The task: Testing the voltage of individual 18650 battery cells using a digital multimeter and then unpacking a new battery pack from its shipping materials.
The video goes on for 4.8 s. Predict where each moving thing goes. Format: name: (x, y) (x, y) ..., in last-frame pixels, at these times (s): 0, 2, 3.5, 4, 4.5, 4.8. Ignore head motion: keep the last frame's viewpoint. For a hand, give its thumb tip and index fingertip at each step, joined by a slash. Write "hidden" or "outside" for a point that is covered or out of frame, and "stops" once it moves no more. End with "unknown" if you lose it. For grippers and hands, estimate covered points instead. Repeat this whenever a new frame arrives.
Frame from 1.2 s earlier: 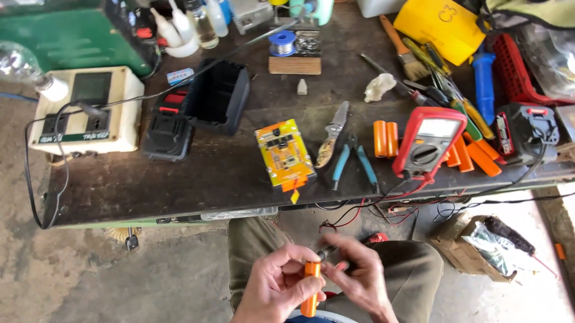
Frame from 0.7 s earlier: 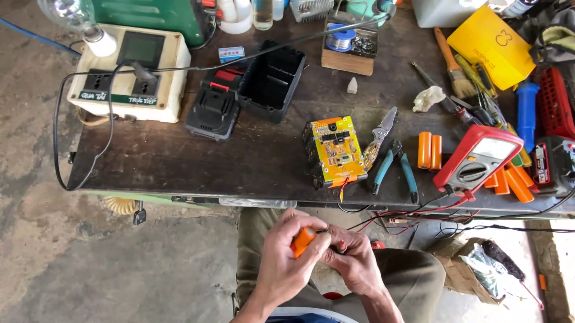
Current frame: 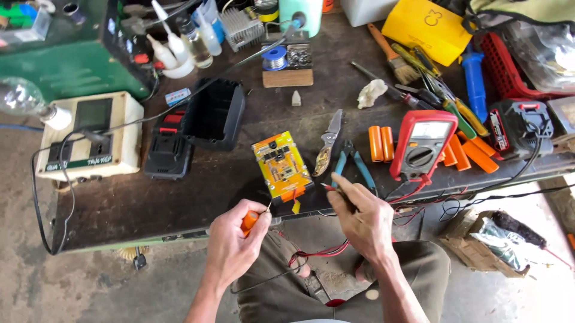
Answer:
orange 18650 battery cell: (249, 222) hidden (399, 146) (405, 143) (398, 138) (407, 137)
red test probe: (334, 189) (332, 180) (438, 203) (424, 177) (423, 171) (437, 174)
black test probe: (266, 212) hidden (399, 189) (401, 190) (391, 187) (399, 187)
right hand: (331, 194)/(335, 172) (337, 186)/(342, 182) (431, 198)/(435, 198) (424, 161)/(437, 159) (422, 159)/(427, 162) (431, 159)/(447, 160)

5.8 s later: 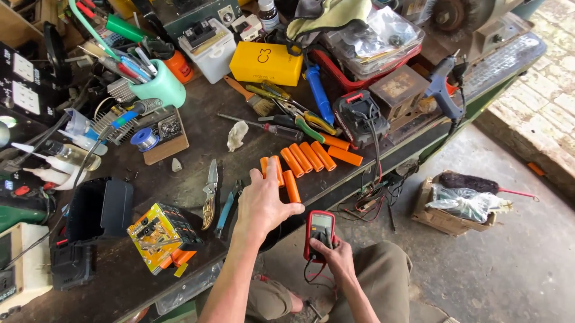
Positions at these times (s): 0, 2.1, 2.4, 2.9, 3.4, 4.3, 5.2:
orange 18650 battery cell: hidden hidden (281, 313) outside outside hidden (149, 265)
red digital multimeter: (320, 236) (300, 205) stops
blue-handled flush cutters: (232, 205) (232, 205) (232, 205) (232, 205) (232, 205) (212, 182) (185, 176)
folding knife with patterned handle: (210, 194) (210, 194) (210, 194) (210, 194) (210, 194) (199, 182) (177, 164)
black and gray battery tester with cell holder: hidden hidden hidden hidden hidden (320, 267) (220, 209)
orange 18650 battery cell: (292, 187) (283, 159) stops
right hand: (311, 239)/(315, 239) (342, 227)/(339, 227) (314, 257)/(312, 257) (283, 261)/(280, 260) (236, 211)/(247, 194) (329, 303)/(343, 249) (243, 235)/(259, 192)

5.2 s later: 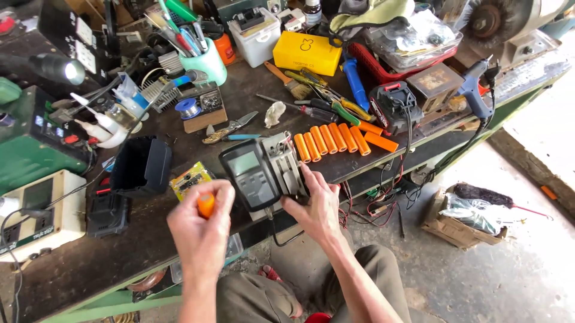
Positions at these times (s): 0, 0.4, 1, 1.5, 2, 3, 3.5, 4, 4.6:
orange 18650 battery cell: (207, 205) (233, 199) (235, 193) (281, 242) (286, 230) (298, 176) (295, 176) (295, 176) (298, 172)
black and gray battery tester with cell holder: (267, 170) (261, 164) (271, 169) (271, 162) (271, 162) (283, 166) (281, 165) (281, 165) (271, 163)
left hand: (234, 188)/(231, 182) (245, 188)/(225, 176) (249, 179)/(242, 174) (300, 225)/(293, 220) (261, 204)/(297, 211) (275, 160)/(279, 152) (280, 159)/(282, 152) (282, 161)/(285, 157) (242, 168)/(235, 142)
right hand: (282, 201)/(301, 163) (281, 198)/(299, 161) (287, 201)/(305, 164) (311, 223)/(309, 212) (297, 250)/(300, 227) (295, 177)/(295, 157) (291, 179)/(292, 157) (294, 179)/(295, 156) (298, 183)/(304, 158)

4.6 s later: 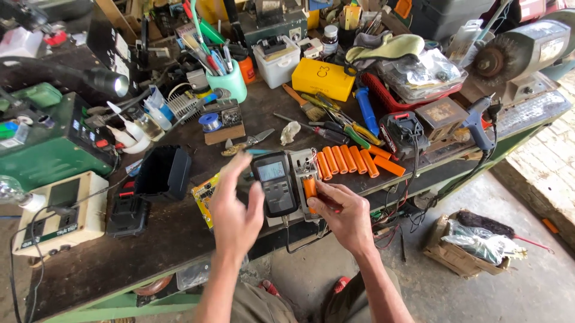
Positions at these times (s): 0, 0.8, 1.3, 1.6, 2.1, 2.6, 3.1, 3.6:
orange 18650 battery cell: (311, 194) (311, 196) (311, 198) (311, 198) (311, 198) (311, 189) (312, 190) (365, 210)
black and gray battery tester with cell holder: (287, 184) (289, 185) (287, 186) (287, 185) (287, 185) (297, 177) (300, 169) (290, 185)
left hand: (261, 187)/(257, 163) (274, 221)/(259, 200) (273, 222)/(258, 201) (273, 222)/(258, 201) (273, 222)/(257, 202) (294, 187)/(294, 175) (297, 174)/(300, 177) (283, 200)/(265, 180)
right hand: (310, 204)/(317, 180) (307, 205)/(315, 190) (314, 201)/(314, 191) (325, 193)/(315, 190) (326, 193)/(315, 190) (308, 198)/(316, 182) (304, 194)/(314, 188) (354, 208)/(356, 206)

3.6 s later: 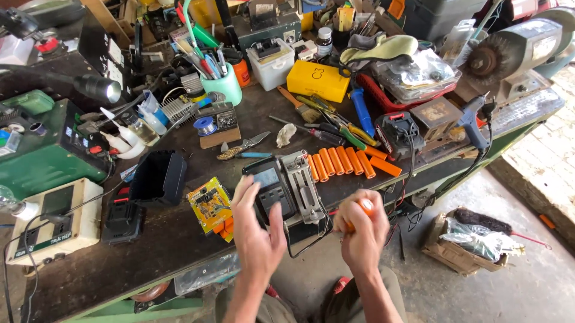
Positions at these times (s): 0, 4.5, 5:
black and gray battery tester with cell holder: (284, 188) outside outside
left hand: (278, 204)/(259, 184) outside outside

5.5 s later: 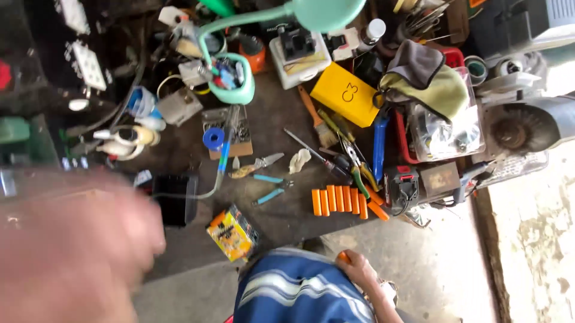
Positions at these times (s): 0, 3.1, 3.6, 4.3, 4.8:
orange 18650 battery cell: (345, 258) hidden hidden outside outside
right hand: (338, 260)/(341, 262) outside outside outside outside

